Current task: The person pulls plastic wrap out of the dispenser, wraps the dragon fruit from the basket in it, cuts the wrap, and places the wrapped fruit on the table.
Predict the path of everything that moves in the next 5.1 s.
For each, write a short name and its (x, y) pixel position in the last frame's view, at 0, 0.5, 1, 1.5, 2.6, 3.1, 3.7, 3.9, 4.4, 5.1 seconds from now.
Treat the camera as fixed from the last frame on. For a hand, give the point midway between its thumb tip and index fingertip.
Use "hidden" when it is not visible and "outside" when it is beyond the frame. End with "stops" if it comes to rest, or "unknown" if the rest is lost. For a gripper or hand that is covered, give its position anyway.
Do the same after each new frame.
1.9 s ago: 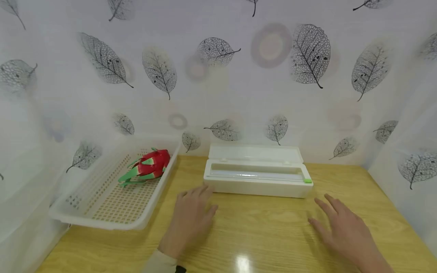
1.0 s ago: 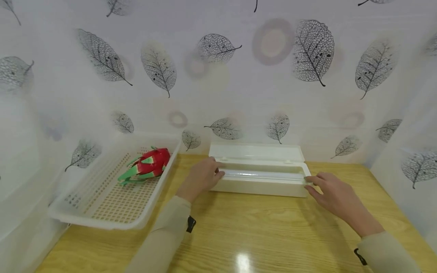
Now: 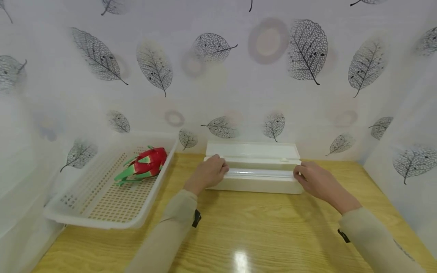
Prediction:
clear plastic wrap: (258, 172) (258, 172) (259, 172) (259, 170) (261, 169) stops
left hand: (228, 170) (243, 175) (241, 169) (240, 167) (231, 169) (225, 168) (223, 163) (224, 163) (219, 162) (221, 168)
right hand: (296, 178) (295, 176) (288, 177) (274, 173) (293, 173) (296, 171) (297, 166) (298, 167) (299, 166) (298, 170)

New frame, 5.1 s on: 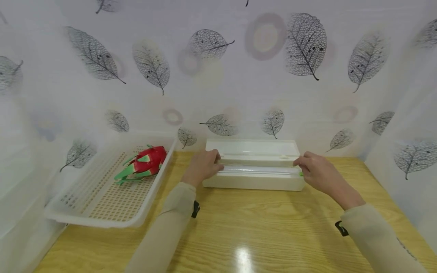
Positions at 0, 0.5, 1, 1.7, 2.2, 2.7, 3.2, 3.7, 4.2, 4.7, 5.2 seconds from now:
clear plastic wrap: (259, 165) (258, 164) (259, 164) (259, 161) (259, 160) (260, 159) (260, 160) (260, 159) (261, 158) stops
left hand: (221, 166) (221, 166) (222, 166) (221, 163) (220, 160) (219, 158) (222, 161) (222, 158) (221, 154) (220, 151) (219, 149)
right hand: (298, 167) (297, 169) (299, 169) (302, 163) (304, 161) (307, 159) (306, 157) (308, 157) (310, 156) (313, 152) (314, 149)

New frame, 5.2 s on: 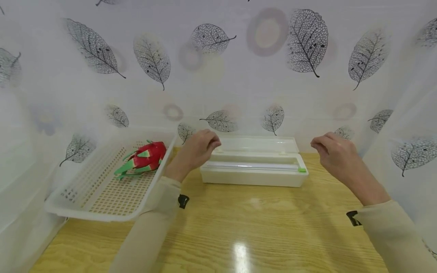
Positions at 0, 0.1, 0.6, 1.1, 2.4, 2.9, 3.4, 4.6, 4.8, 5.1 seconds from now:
clear plastic wrap: (262, 152) (261, 152) (262, 151) (262, 150) (264, 154) (264, 149) (265, 146) (267, 144) stops
left hand: (219, 145) (219, 145) (219, 141) (217, 138) (216, 149) (213, 142) (214, 136) (215, 130) (215, 128) (214, 125)
right hand: (314, 146) (314, 145) (318, 144) (324, 141) (322, 151) (325, 141) (332, 141) (343, 133) stops

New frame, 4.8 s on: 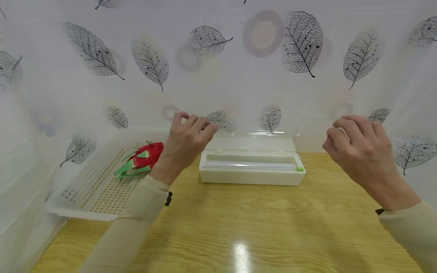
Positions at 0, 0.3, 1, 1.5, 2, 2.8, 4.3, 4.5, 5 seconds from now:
clear plastic wrap: (263, 142) (263, 141) (264, 142) (263, 145) (263, 144) (265, 137) (261, 116) (261, 115) (262, 112)
left hand: (213, 128) (211, 125) (211, 126) (209, 129) (209, 129) (209, 116) (211, 83) (210, 81) (210, 75)
right hand: (337, 130) (338, 129) (339, 135) (336, 141) (344, 137) (346, 119) (331, 74) (332, 72) (336, 66)

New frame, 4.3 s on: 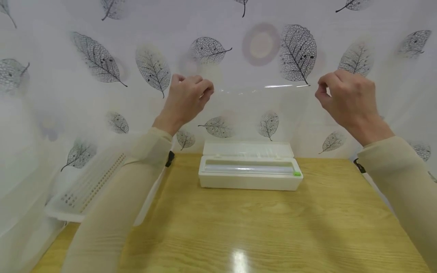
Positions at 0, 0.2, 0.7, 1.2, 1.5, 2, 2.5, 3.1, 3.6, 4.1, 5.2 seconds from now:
clear plastic wrap: (259, 121) (259, 120) (260, 117) (260, 115) (260, 114) (261, 112) (261, 111) (261, 108) (261, 108) (260, 129) (253, 208)
left hand: (211, 89) (210, 87) (211, 82) (210, 78) (209, 75) (209, 72) (209, 68) (208, 63) (208, 63) (210, 97) (212, 235)
right hand: (325, 82) (326, 80) (329, 74) (332, 67) (333, 64) (335, 61) (338, 55) (341, 50) (342, 50) (334, 84) (302, 249)

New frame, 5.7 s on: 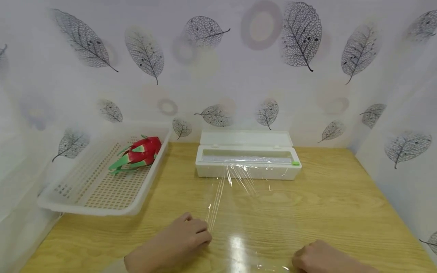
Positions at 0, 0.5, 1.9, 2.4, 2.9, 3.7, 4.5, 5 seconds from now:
left hand: (206, 245) (203, 250) (206, 263) (203, 265) (204, 266) (195, 237) (140, 147) (141, 135)

